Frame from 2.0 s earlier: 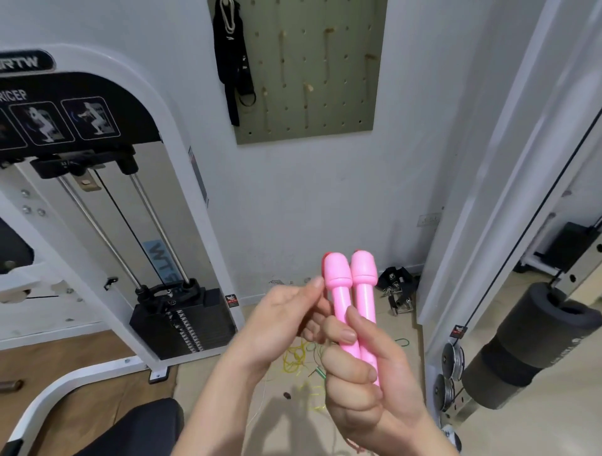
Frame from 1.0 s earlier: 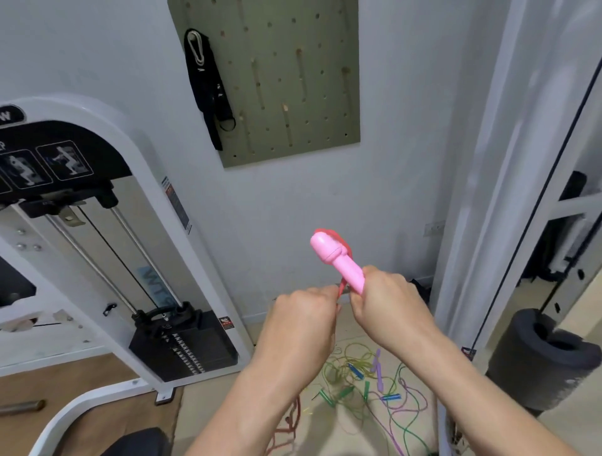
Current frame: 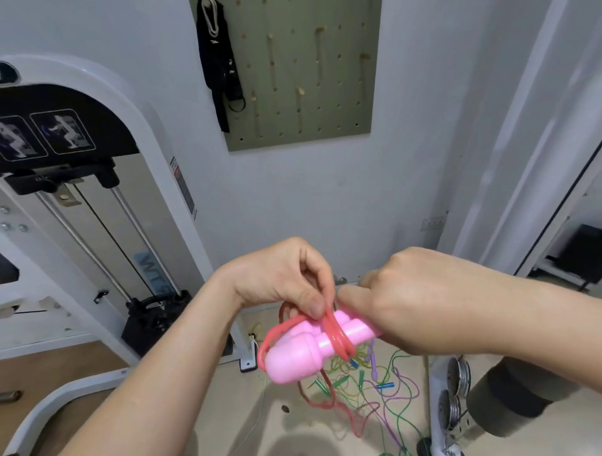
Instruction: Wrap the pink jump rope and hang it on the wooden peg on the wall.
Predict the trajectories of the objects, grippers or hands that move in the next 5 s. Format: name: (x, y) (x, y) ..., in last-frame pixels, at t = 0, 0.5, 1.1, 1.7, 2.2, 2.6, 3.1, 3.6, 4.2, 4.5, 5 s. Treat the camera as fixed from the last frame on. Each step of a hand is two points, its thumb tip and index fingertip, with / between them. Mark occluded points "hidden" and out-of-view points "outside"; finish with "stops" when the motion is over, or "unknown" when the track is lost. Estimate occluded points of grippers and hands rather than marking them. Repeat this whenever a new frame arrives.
pink jump rope: (331, 338) (331, 220) (320, 219) (318, 215) (313, 231) (319, 269) (327, 276) (316, 272) (318, 225) (326, 229) (328, 279)
left hand: (335, 326)/(333, 314) (313, 248)/(319, 263) (294, 248)/(308, 236) (303, 259)/(310, 264) (296, 251)/(290, 257) (291, 280)/(299, 270) (322, 257)/(330, 251) (327, 249)/(346, 283) (325, 252)/(331, 263) (332, 272)/(333, 269) (337, 285)/(332, 279)
right hand: (380, 320)/(372, 308) (324, 248)/(319, 224) (308, 241)/(311, 227) (314, 230)/(324, 241) (303, 247)/(307, 233) (337, 276)/(336, 274) (319, 256)/(355, 274) (327, 206)/(350, 248) (355, 214)/(342, 238) (359, 201)/(365, 232) (320, 229)/(351, 254)

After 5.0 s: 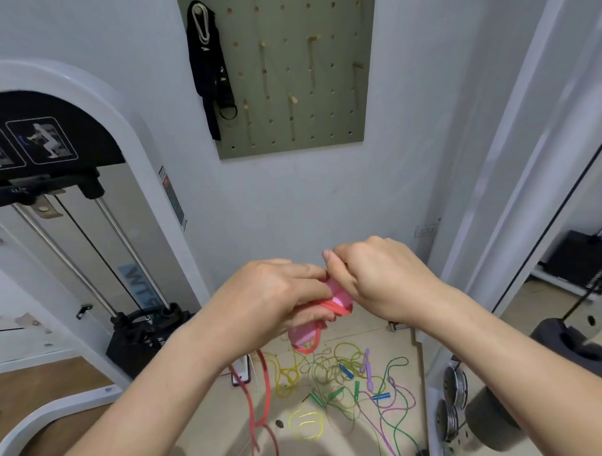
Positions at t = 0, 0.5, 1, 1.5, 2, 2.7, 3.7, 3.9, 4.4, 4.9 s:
pink jump rope: (327, 304) (318, 331) (296, 271) (317, 239) (309, 266) (314, 316) (286, 306) (293, 305) (304, 276) (326, 273)
left hand: (338, 311)/(332, 302) (333, 300)/(309, 293) (297, 277)/(294, 289) (337, 292)/(339, 273) (331, 277)/(325, 267) (322, 276)/(315, 283) (324, 254)/(330, 280) (304, 265)/(337, 296) (330, 290)/(338, 301) (337, 323)/(336, 318)
right hand: (319, 249)/(352, 275) (300, 261)/(333, 290) (326, 219)/(333, 252) (368, 212)/(362, 241) (321, 227)/(335, 237) (310, 245)/(331, 259) (325, 250)/(317, 260) (342, 260)/(331, 262) (358, 250)/(348, 254) (366, 245)/(358, 247)

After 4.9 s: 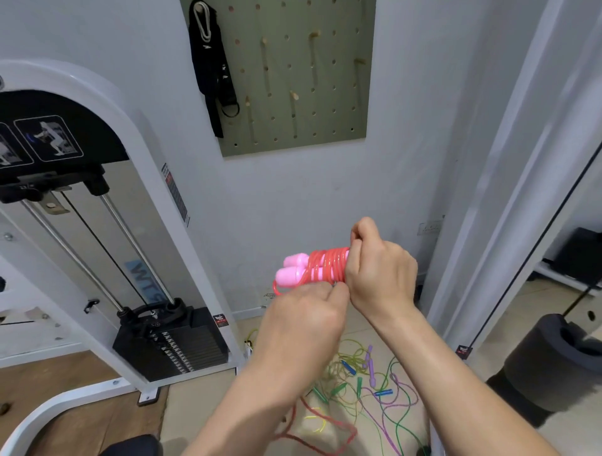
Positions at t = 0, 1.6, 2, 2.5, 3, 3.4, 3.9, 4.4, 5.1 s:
pink jump rope: (322, 266) (301, 276) (319, 263) (315, 301) (316, 296) (309, 260) (309, 265) (311, 256) (308, 300)
left hand: (332, 315)/(331, 310) (309, 283)/(316, 297) (333, 294)/(325, 290) (326, 296)/(305, 288) (329, 250)/(325, 270) (336, 267)/(335, 265) (337, 280)/(345, 283) (304, 278)/(298, 278) (314, 278)/(310, 274)
right hand: (361, 238)/(354, 241) (333, 233)/(320, 253) (351, 229)/(349, 253) (320, 260)/(338, 262) (334, 225)/(334, 254) (363, 229)/(346, 252) (309, 270)/(295, 259) (311, 276)/(311, 233) (299, 316)/(309, 268)

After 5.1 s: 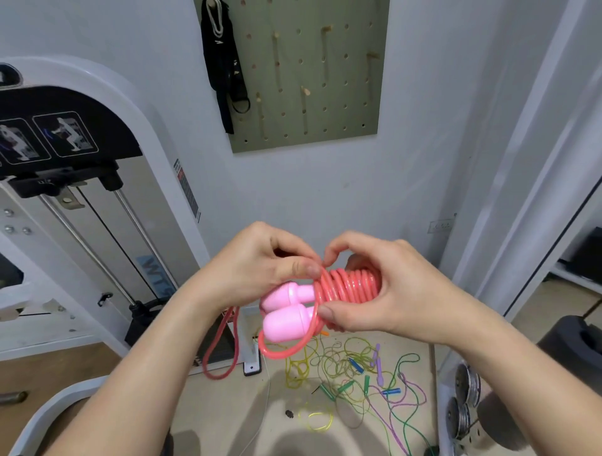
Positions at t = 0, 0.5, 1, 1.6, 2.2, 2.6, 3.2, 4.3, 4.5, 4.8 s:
pink jump rope: (325, 296) (347, 260) (352, 274) (337, 279) (336, 300) (338, 300) (339, 286) (330, 285) (338, 292) (330, 288)
left hand: (331, 275)/(327, 271) (330, 263)/(335, 278) (329, 270)/(344, 275) (312, 306)/(326, 295) (340, 284)/(330, 271) (317, 209)/(313, 198) (341, 297)/(306, 245) (322, 293)/(334, 260) (329, 307)/(348, 272) (319, 292)/(332, 269)
right hand: (317, 312)/(326, 264) (372, 252)/(347, 241) (323, 300)/(337, 261) (339, 288)/(338, 260) (318, 311)/(333, 293) (345, 269)/(350, 290) (345, 270)/(337, 279) (317, 309)/(329, 275) (309, 319)/(321, 282) (315, 311)/(318, 290)

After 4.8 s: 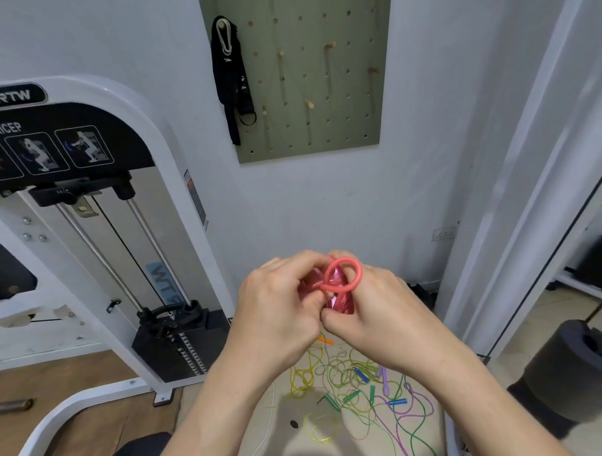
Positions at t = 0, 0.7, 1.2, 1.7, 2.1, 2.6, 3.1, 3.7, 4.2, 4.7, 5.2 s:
pink jump rope: (334, 286) (224, 283) (208, 270) (287, 224) (336, 205) (333, 184) (291, 165) (256, 140) (280, 137) (316, 133) (322, 134)
left hand: (324, 290)/(336, 268) (211, 347)/(215, 328) (207, 300)/(188, 284) (276, 209)/(270, 207) (326, 216)/(326, 199) (324, 192)/(323, 181) (283, 158)/(284, 152) (248, 143)/(247, 138) (273, 137)/(273, 133) (307, 135)/(305, 133) (315, 137)/(311, 135)
right hand: (320, 308)/(323, 288) (219, 301)/(217, 258) (189, 293)/(195, 255) (268, 216)/(265, 198) (329, 205)/(325, 190) (323, 179)/(329, 179) (286, 162)/(285, 160) (249, 141)/(254, 134) (265, 139)/(277, 132) (305, 133)/(309, 129) (316, 134)/(314, 128)

